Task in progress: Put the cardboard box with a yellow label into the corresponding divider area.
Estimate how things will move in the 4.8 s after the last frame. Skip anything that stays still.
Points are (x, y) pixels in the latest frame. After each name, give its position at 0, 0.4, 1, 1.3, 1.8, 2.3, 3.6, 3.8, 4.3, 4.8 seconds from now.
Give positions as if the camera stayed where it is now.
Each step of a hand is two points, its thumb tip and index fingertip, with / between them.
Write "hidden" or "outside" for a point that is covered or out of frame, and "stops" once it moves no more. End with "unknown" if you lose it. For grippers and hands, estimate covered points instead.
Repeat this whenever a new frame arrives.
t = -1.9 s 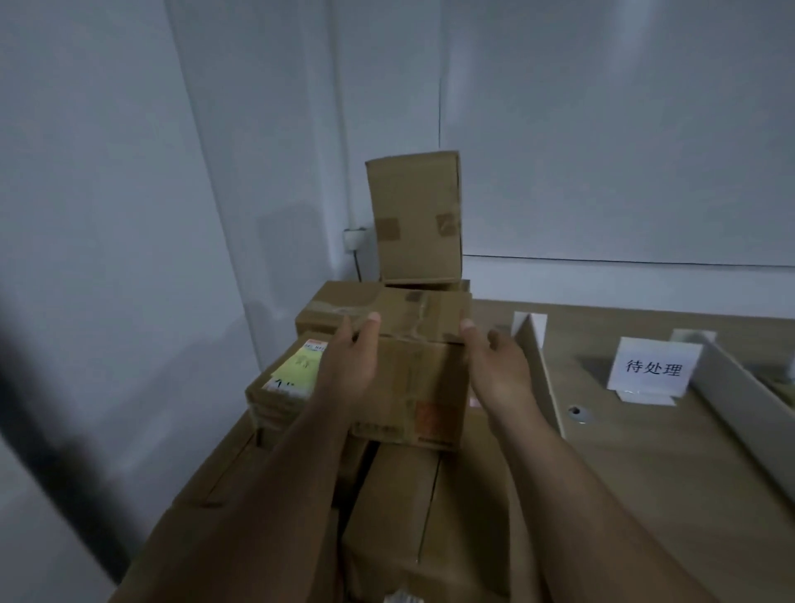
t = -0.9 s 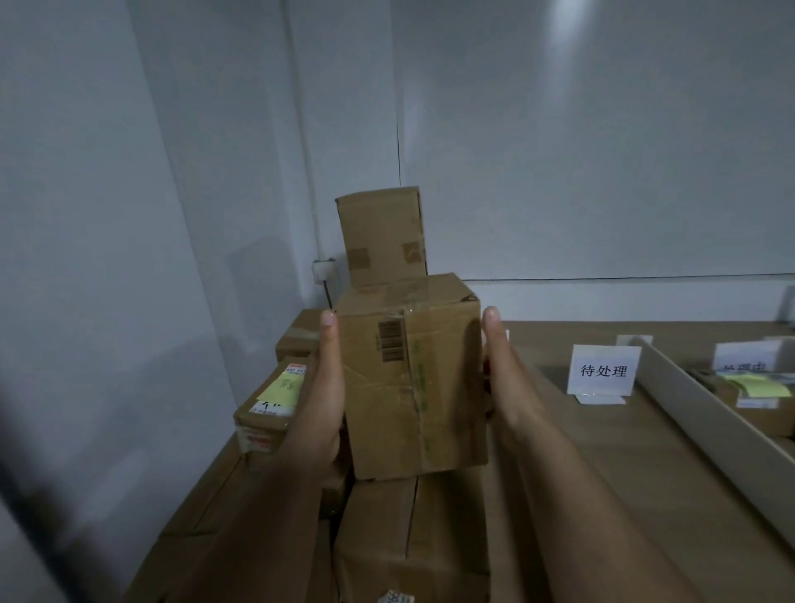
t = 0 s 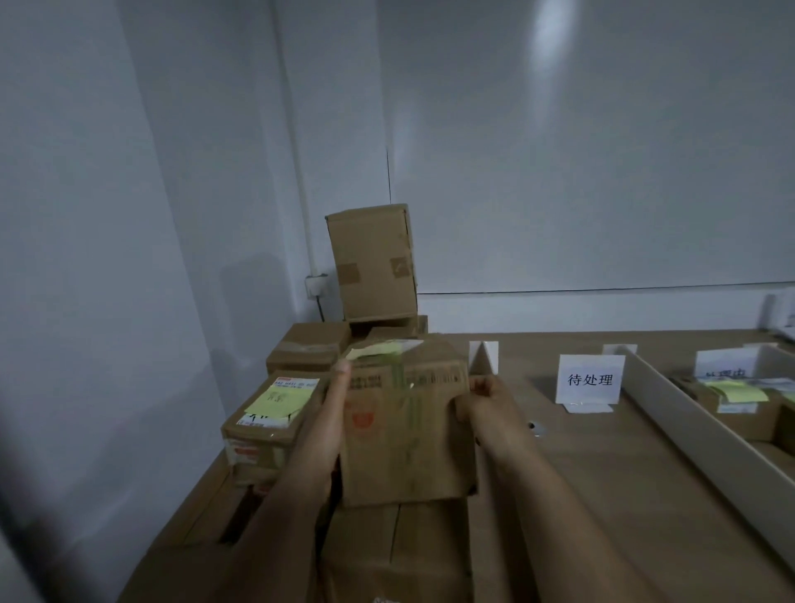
large cardboard box with yellow note and red stripe: (405, 420) (407, 432) (405, 378) (396, 420) (391, 436) (418, 461) outside outside hidden hidden
left hand: (351, 354)/(368, 379) (354, 391)/(360, 390) (359, 395)/(358, 364) (346, 372)/(345, 362) (326, 376)/(291, 391) (334, 390)/(341, 407) (758, 472)/(695, 414) outside unknown
right hand: (454, 401)/(451, 385) (445, 385)/(448, 375) (455, 397)/(460, 368) (447, 370)/(469, 366) (460, 332)/(472, 335) (462, 355)/(476, 379) outside outside unknown

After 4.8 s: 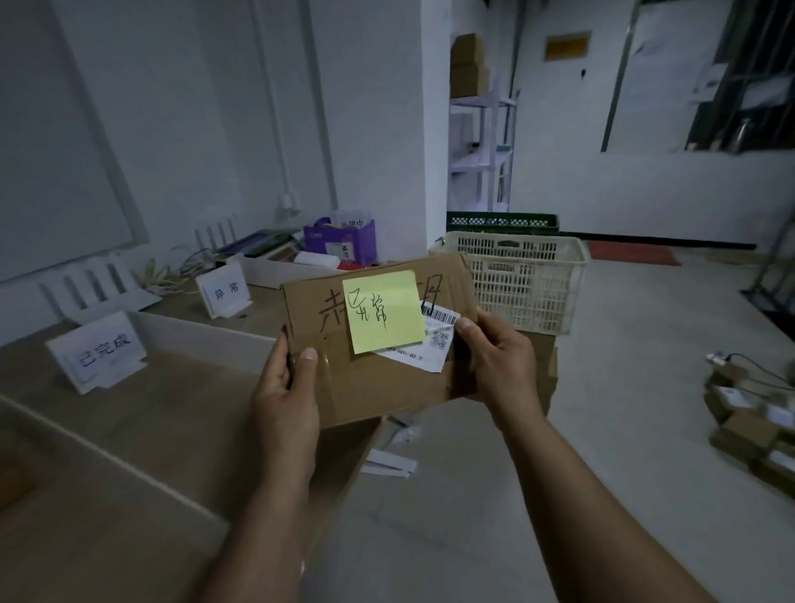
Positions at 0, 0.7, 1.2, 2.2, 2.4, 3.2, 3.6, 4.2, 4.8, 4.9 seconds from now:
large cardboard box with yellow note and red stripe: (380, 339) (393, 256) (334, 282) (256, 303) (245, 308) (226, 304) (226, 309) (226, 309) hidden hidden
left hand: (305, 350)/(289, 326) (359, 259)/(341, 254) (315, 284)/(299, 278) (230, 300)/(221, 308) (209, 298)/(200, 307) (194, 294)/(185, 306) (221, 277)/(204, 279) (325, 351)/(303, 355) outside outside
right hand: (461, 318)/(452, 305) (433, 235)/(424, 235) (360, 260)/(362, 264) (275, 280)/(270, 278) (261, 279)/(258, 282) (242, 277)/(238, 278) (264, 262)/(259, 264) (310, 315)/(289, 319) outside outside

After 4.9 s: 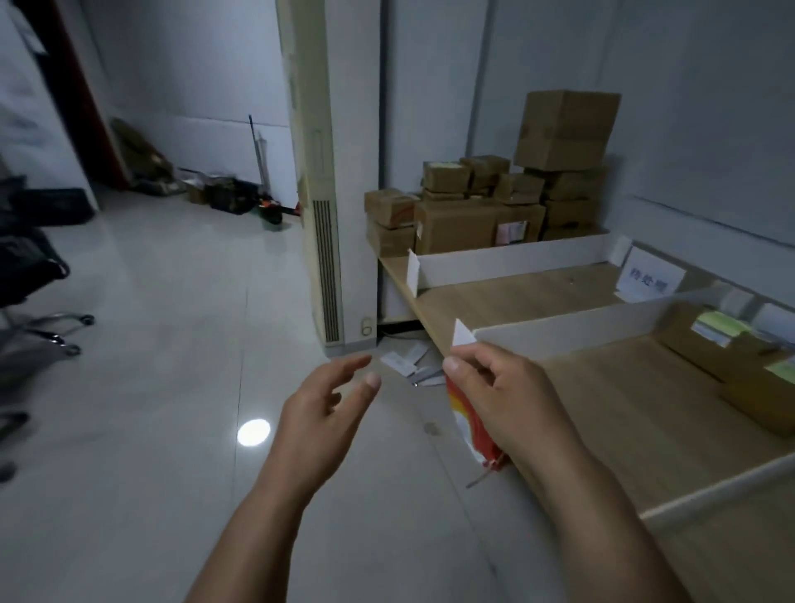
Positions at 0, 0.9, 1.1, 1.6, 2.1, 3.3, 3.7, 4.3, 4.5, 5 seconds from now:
small taped cardboard box with blue note: (395, 209) (395, 209) (395, 209) (395, 209) (394, 205) (388, 199) (384, 217) (386, 222) (388, 224) (391, 213)
left hand: (373, 375)/(376, 353) (363, 219)/(360, 209) (374, 211)/(373, 202) (364, 178)/(369, 175) (382, 182)/(384, 186) (371, 180)/(378, 178) (370, 195)/(370, 204) (369, 197)/(377, 201) (372, 201)/(378, 201) (370, 195)/(380, 188)
right hand: (449, 356)/(441, 355) (397, 212)/(395, 224) (408, 204)/(406, 215) (390, 172)/(387, 184) (404, 191)/(402, 201) (382, 193)/(388, 189) (380, 205)/(380, 212) (391, 199)/(408, 215) (391, 210)/(400, 213) (382, 210)/(395, 206)

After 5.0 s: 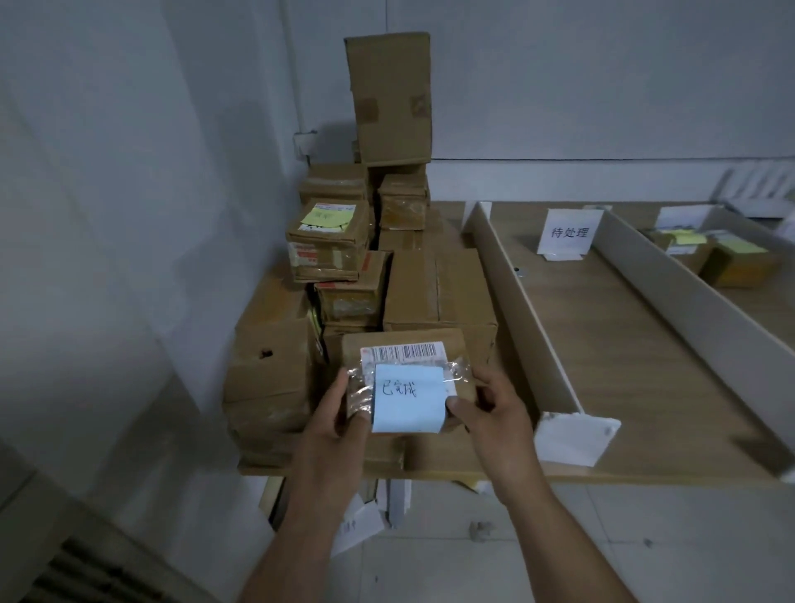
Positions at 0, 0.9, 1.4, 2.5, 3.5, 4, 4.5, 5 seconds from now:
small taped cardboard box with blue note: (407, 383) outside outside outside outside (789, 245) outside outside
left hand: (368, 399)/(355, 358) outside outside outside outside/(791, 247) (791, 240)/(767, 235) outside outside
right hand: (452, 400)/(464, 365) outside outside outside outside outside outside outside

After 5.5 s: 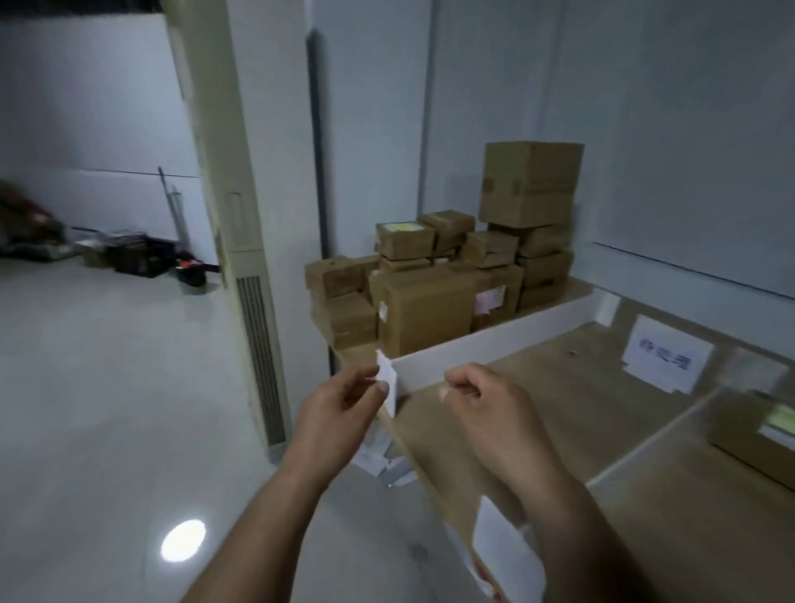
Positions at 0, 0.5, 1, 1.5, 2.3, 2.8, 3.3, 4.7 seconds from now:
narrow cardboard box with blue note and shipping label: (333, 276) (333, 276) (333, 276) (336, 272) (340, 279) (348, 291) (348, 298) (351, 289)
left hand: (384, 381)/(387, 369) (328, 330)/(327, 321) (325, 268)/(327, 265) (320, 248)/(318, 244) (322, 243)/(322, 257) (326, 270)/(330, 275) (324, 266)/(326, 269) (329, 262)/(333, 269)
right hand: (444, 382)/(440, 369) (353, 319)/(356, 313) (345, 262)/(345, 266) (338, 257)/(342, 264) (342, 239)/(353, 258) (339, 268)/(342, 283) (360, 278)/(361, 287) (344, 273)/(345, 283)

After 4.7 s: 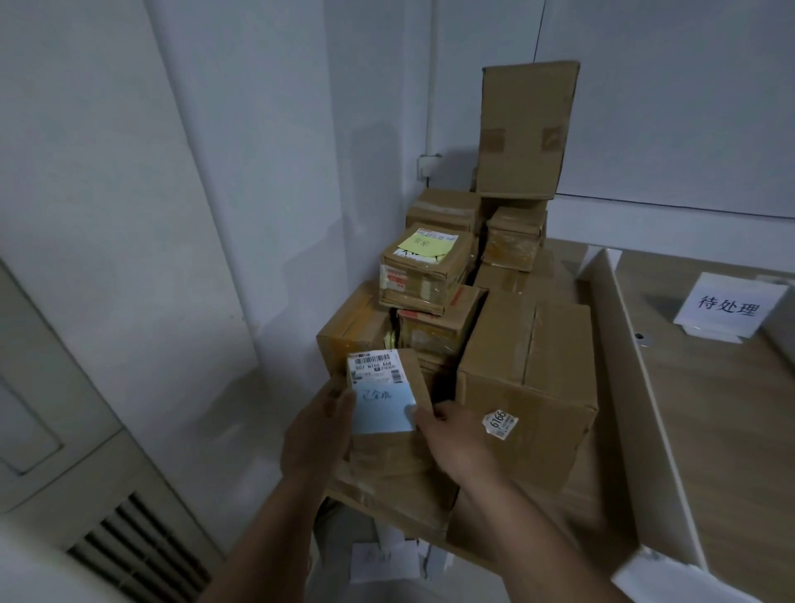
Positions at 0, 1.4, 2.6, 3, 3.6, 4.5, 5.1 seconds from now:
narrow cardboard box with blue note and shipping label: (388, 404) outside hidden hidden outside outside outside
left hand: (348, 386)/(352, 392) outside unknown
right hand: (412, 401)/(415, 418) outside unknown

